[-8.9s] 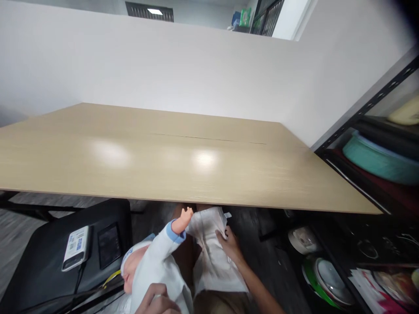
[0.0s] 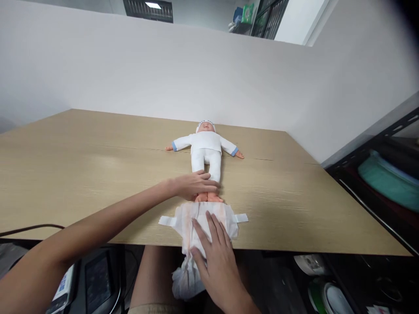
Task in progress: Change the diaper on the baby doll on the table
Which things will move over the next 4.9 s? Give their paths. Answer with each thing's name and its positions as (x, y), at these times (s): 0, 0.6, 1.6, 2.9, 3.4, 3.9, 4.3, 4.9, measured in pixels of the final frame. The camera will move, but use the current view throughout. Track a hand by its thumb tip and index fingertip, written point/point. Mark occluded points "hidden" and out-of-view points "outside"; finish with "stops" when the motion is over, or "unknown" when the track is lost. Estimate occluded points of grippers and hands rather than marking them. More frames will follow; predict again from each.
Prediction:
baby doll in white outfit: (206, 149) (206, 146) (205, 141) (207, 140) (206, 139) (207, 139) (208, 143) (206, 149)
white diaper with orange print: (200, 237) (201, 241) (202, 200) (200, 176) stops
left hand: (199, 195)/(216, 193) (218, 172)/(229, 173) (213, 149)/(218, 139) (216, 146)/(220, 135) (216, 143)/(218, 133) (215, 144)/(219, 133) (218, 150)/(222, 140) (199, 183)/(209, 172)
right hand: (197, 247)/(195, 221) (195, 235)/(193, 211) (188, 180)/(189, 167) (219, 175)/(212, 165) (212, 187)/(208, 174) (203, 178)/(199, 167) (217, 165)/(222, 156) (224, 175)/(218, 166)

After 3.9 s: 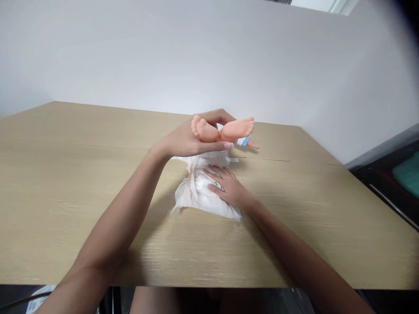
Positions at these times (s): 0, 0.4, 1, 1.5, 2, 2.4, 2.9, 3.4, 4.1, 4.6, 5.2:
baby doll in white outfit: (215, 138) (217, 144) (214, 152) (210, 152) (211, 149) (211, 149) (211, 149) (211, 154) (214, 167) stops
white diaper with orange print: (206, 187) (207, 188) (209, 190) (209, 190) (208, 188) (212, 176) (211, 152) (210, 160) (215, 174) stops
left hand: (231, 148)/(236, 132) (236, 156)/(240, 142) (206, 200)/(220, 186) (173, 209)/(191, 195) (188, 209)/(193, 196) (194, 174)/(197, 174) (204, 133)/(204, 137) (201, 140)/(202, 149) (201, 162)/(199, 160) (191, 154)/(193, 158) (197, 159)/(200, 158)
right hand: (209, 186)/(203, 172) (227, 171)/(234, 160) (238, 186)/(231, 175) (243, 190)/(230, 192) (231, 208)/(222, 194) (228, 178)/(226, 174) (222, 138)/(221, 136) unknown

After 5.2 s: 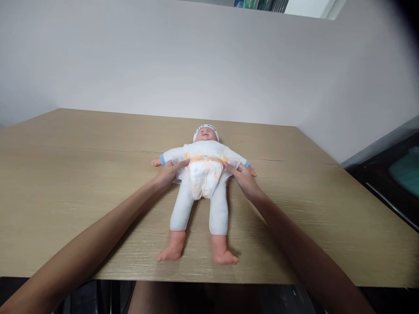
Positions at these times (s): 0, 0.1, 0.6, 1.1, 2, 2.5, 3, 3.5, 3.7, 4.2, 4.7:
white diaper with orange print: (205, 175) (205, 176) (203, 180) (203, 179) (203, 185) stops
left hand: (190, 159)/(194, 159) (190, 161)/(193, 161) (190, 162)/(192, 163) (188, 153)/(189, 149) (229, 179)/(227, 170) (228, 180)/(228, 170) (229, 180)/(229, 159) (225, 170)/(231, 159) (221, 171)/(231, 160) (221, 171)/(230, 162) (221, 172)/(227, 163)
right hand: (224, 164)/(222, 162) (225, 164)/(223, 160) (224, 165)/(219, 162) (226, 172)/(227, 168) (234, 177)/(237, 185) (232, 172)/(238, 181) (229, 168)/(230, 179) (228, 168)/(229, 174) (228, 169)/(232, 175) (229, 169)/(228, 172) (227, 169)/(225, 171)

